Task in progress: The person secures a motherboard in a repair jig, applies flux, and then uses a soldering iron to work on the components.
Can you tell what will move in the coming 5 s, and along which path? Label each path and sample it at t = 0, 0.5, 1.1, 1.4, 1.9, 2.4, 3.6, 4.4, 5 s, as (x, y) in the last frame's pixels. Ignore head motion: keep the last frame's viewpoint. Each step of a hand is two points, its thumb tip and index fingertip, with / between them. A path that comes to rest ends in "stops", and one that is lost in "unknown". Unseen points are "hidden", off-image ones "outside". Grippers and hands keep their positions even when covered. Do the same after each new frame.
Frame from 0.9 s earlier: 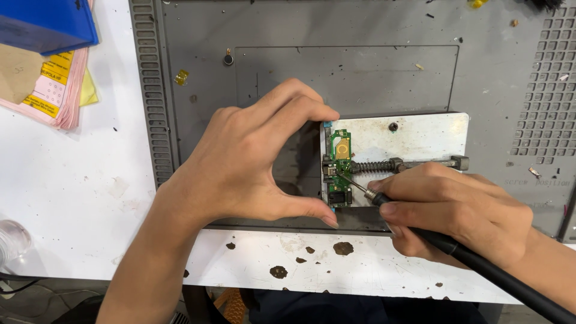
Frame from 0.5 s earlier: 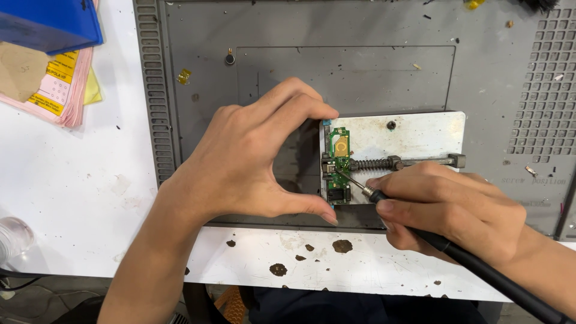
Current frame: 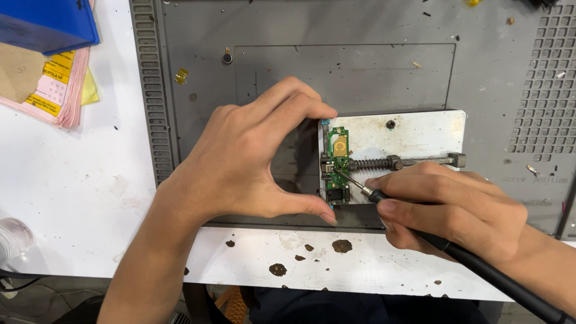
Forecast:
black soldering iron: (449, 247) (450, 240) (437, 263) (443, 254) (450, 243) (443, 246) (432, 259) (437, 253) (436, 254)
right hand: (384, 218)/(388, 204) (386, 215)/(387, 206) (379, 221)/(382, 210) (384, 209)/(386, 202) (381, 215)/(390, 203) (376, 213)/(390, 201) (375, 217)/(380, 209) (375, 209)/(380, 206) (373, 210)/(382, 206)

